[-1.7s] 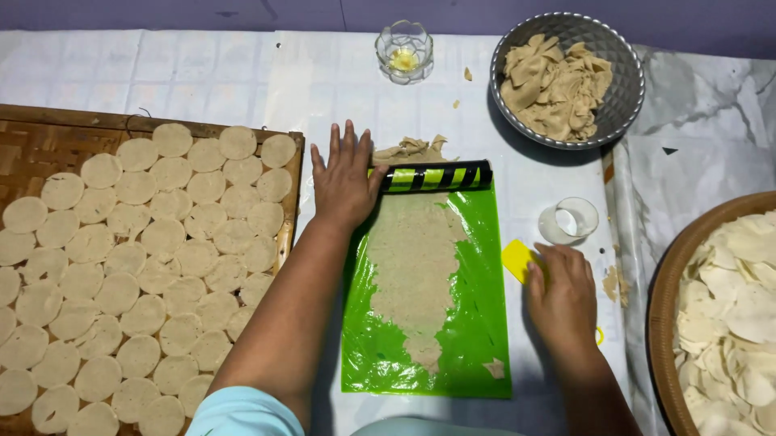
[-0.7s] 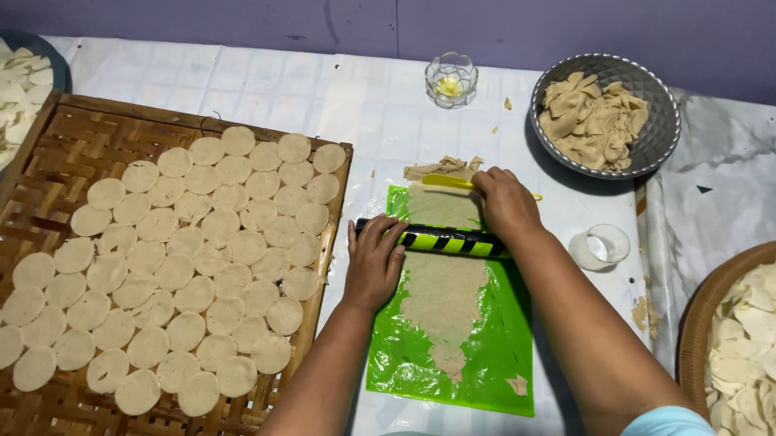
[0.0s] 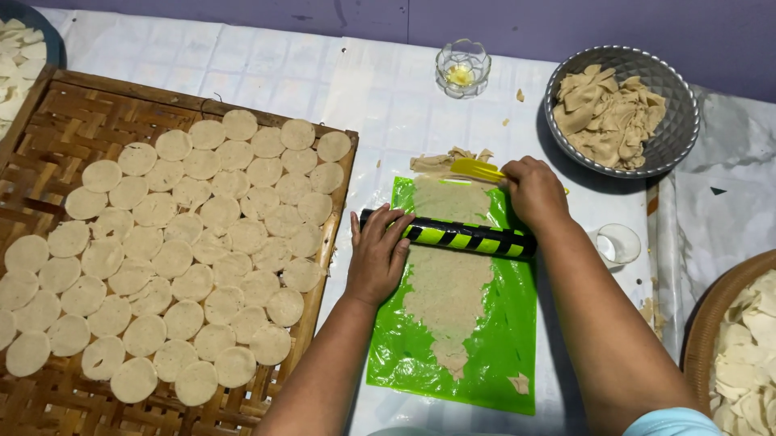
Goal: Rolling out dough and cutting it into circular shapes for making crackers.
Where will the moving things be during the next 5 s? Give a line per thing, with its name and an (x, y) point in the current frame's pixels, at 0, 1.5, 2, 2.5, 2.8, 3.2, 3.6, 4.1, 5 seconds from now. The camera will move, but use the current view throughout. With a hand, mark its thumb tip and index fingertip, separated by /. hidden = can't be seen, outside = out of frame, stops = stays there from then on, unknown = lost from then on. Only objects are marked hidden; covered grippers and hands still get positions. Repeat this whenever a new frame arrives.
black and green striped rolling pin: (447, 235) (445, 237) (451, 247) (451, 247) (455, 240) (458, 291) (452, 362) (448, 367) (490, 340)
yellow plastic spatula: (495, 174) (490, 184) (514, 189) stops
beige dough scrap: (446, 162) (490, 141) (480, 342) (445, 401) (485, 427) outside outside outside (444, 410)
left hand: (407, 239)/(415, 216) (401, 240)/(408, 214) (442, 329)/(448, 293) (420, 358)/(426, 339) (473, 380)/(468, 334) (412, 329)/(408, 286) (403, 335)/(400, 303) (398, 332)/(394, 295) (423, 408)/(404, 387)
right hand: (504, 183)/(503, 180) (496, 150)/(493, 124) (475, 322)/(478, 288) (458, 344)/(455, 336) (494, 262)/(489, 227) (513, 313)/(508, 276) (478, 372)/(496, 331) (471, 363)/(498, 320) (524, 384)/(543, 346)

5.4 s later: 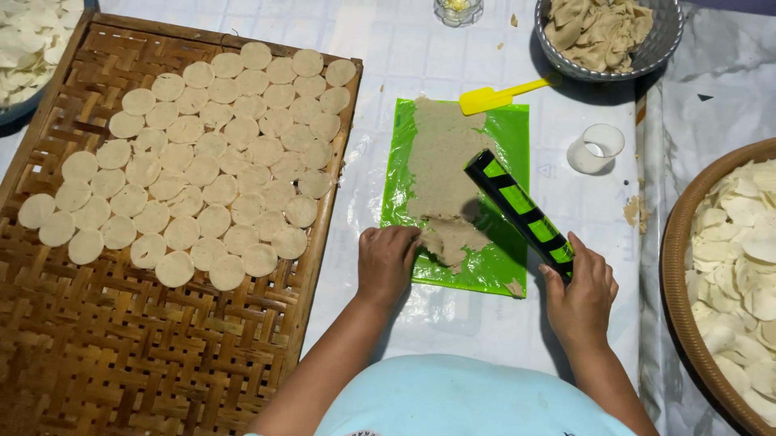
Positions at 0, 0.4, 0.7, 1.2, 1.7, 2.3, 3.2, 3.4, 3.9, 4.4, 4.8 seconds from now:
black and green striped rolling pin: (524, 218) (475, 236) (448, 235) (443, 221) (447, 200) (450, 239) (446, 189) (446, 186) (439, 235) stops
beige dough scrap: (446, 237) (434, 270) stops
left hand: (423, 246)/(421, 235) (385, 232)/(387, 204) (417, 220)/(414, 196) (413, 195)/(408, 169) (415, 162)/(409, 139) (413, 228)/(409, 200) (414, 136)/(400, 114) (410, 138)/(398, 111) (407, 216)/(403, 189) (411, 220)/(406, 194) (409, 212)/(405, 186)
right hand: (544, 268)/(570, 235) (514, 273)/(523, 234) (465, 257)/(479, 223) (465, 210)/(484, 187) (466, 166)/(480, 146) (459, 249)/(483, 211) (472, 137)/(492, 117) (467, 135)/(487, 112) (467, 222)/(481, 193) (461, 230)/(481, 201) (461, 216)/(475, 189)

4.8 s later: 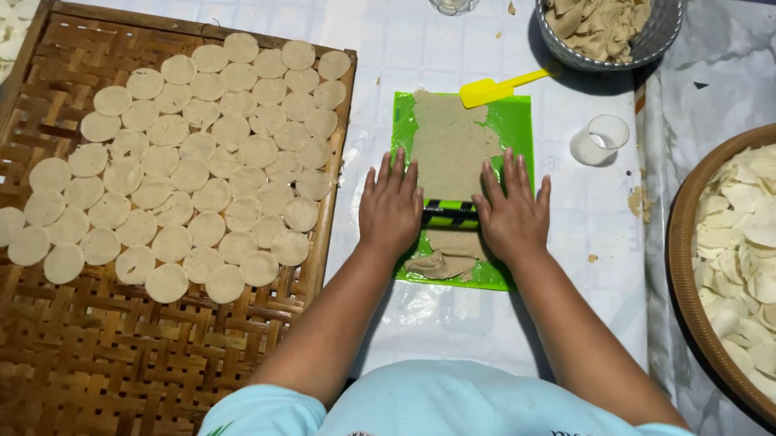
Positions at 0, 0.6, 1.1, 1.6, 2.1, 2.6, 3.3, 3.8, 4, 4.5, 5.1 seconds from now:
black and green striped rolling pin: (451, 214) (438, 265) (440, 232) (444, 212) (438, 255) (447, 181) (450, 199) (452, 220) (452, 225) (443, 260) (485, 241)
left hand: (421, 192)/(414, 166) (401, 269)/(406, 232) (406, 200)/(406, 176) (411, 161)/(401, 132) (403, 251)/(404, 221) (405, 185)/(412, 158) (418, 153)/(405, 125) (421, 177)/(401, 143) (421, 165)/(403, 136) (407, 242)/(404, 212) (422, 324)/(418, 288)
right hand: (474, 195)/(486, 168) (469, 283)/(476, 239) (467, 212)/(479, 185) (473, 162)/(493, 141) (465, 253)/(484, 217) (487, 205)/(484, 167) (476, 147)/(491, 127) (482, 176)/(499, 155) (482, 165)/(496, 148) (475, 242)/(488, 212) (519, 294)/(533, 258)

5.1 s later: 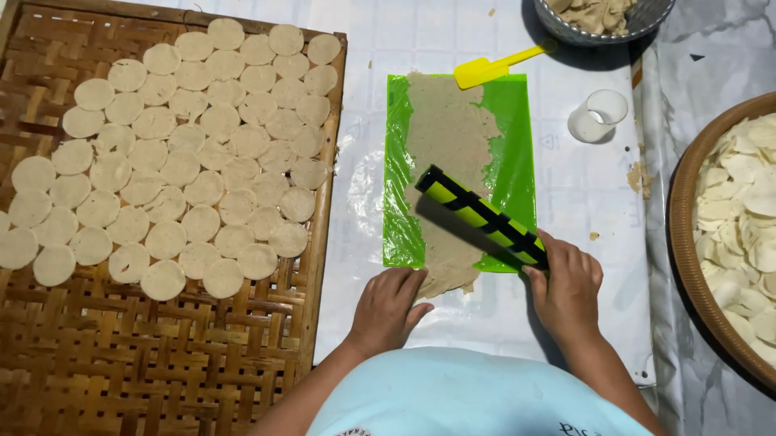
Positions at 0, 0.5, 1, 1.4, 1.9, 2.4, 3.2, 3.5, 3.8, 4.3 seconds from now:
black and green striped rolling pin: (487, 222) (464, 234) (457, 240) (448, 274) (448, 209) (445, 151) (453, 229) (453, 266) (497, 242) (597, 242)
beige dough scrap: (446, 281) (446, 281) (446, 281) (446, 281) (446, 281) (446, 281) (446, 281) (446, 281) (446, 281) (448, 298)
left hand: (430, 308)/(424, 272) (427, 302)/(430, 277) (428, 199)/(417, 171) (415, 284)/(414, 246) (414, 218)/(401, 185) (413, 121)/(397, 92) (419, 214)/(413, 184) (413, 288)/(419, 249) (429, 314)/(419, 278) (427, 302)/(425, 290)
right hand: (524, 271)/(536, 235) (509, 270)/(509, 233) (482, 213)/(492, 192) (479, 296)/(479, 256) (465, 231)/(482, 194) (464, 122)/(479, 95) (475, 205)/(484, 181) (475, 280)/(487, 238) (526, 288)/(546, 250) (585, 194)/(614, 166)

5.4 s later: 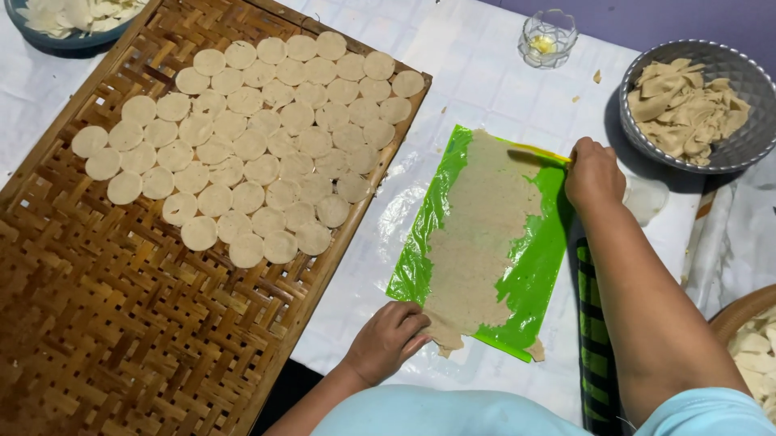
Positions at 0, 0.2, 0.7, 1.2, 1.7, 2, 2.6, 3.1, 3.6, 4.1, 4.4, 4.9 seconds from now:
yellow plastic spatula: (552, 156) (548, 152) (464, 339) (488, 343) (657, 322) (625, 356) stops
translucent round plastic cutter: (645, 200) (645, 200) (645, 200) (645, 200) (645, 200) (611, 202) (508, 302) (451, 320) (438, 317) (436, 311) (434, 313) (437, 324)
beige dough scrap: (443, 335) (445, 339) (443, 341) (425, 315) (414, 226) (414, 229) (416, 230) (417, 228) (421, 230) stops
left hand: (428, 337)/(424, 321) (429, 337)/(426, 323) (429, 346)/(429, 332) (410, 330)/(406, 321) (405, 234)/(398, 226) (406, 236)/(399, 225) (404, 235)/(398, 225) (400, 237)/(399, 228) stops
right hand: (578, 164)/(576, 162) (569, 180)/(568, 163) (478, 352)/(479, 355) (504, 357)/(506, 357) (643, 322)/(679, 329) (589, 224)/(608, 183) (541, 288)/(534, 269) (484, 315)/(475, 291) (461, 277)/(467, 278) (449, 280)/(457, 292) (449, 282)/(455, 293) (441, 325)/(460, 294)

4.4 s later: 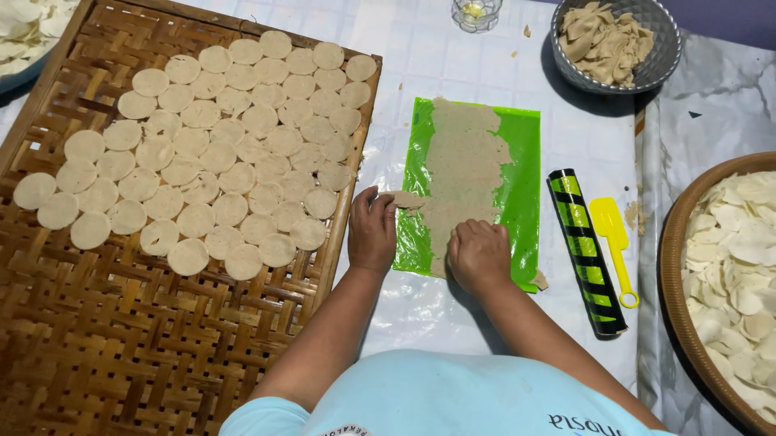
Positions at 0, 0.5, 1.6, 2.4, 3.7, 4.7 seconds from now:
translucent round plastic cutter: (455, 257) (463, 263) (463, 223) (460, 220) (458, 179) (471, 151)
right hand: (451, 233)/(459, 243) (457, 272)/(465, 241) (457, 235)/(461, 206) (447, 221)/(460, 214) (447, 184)/(460, 176) (463, 154)/(475, 146)

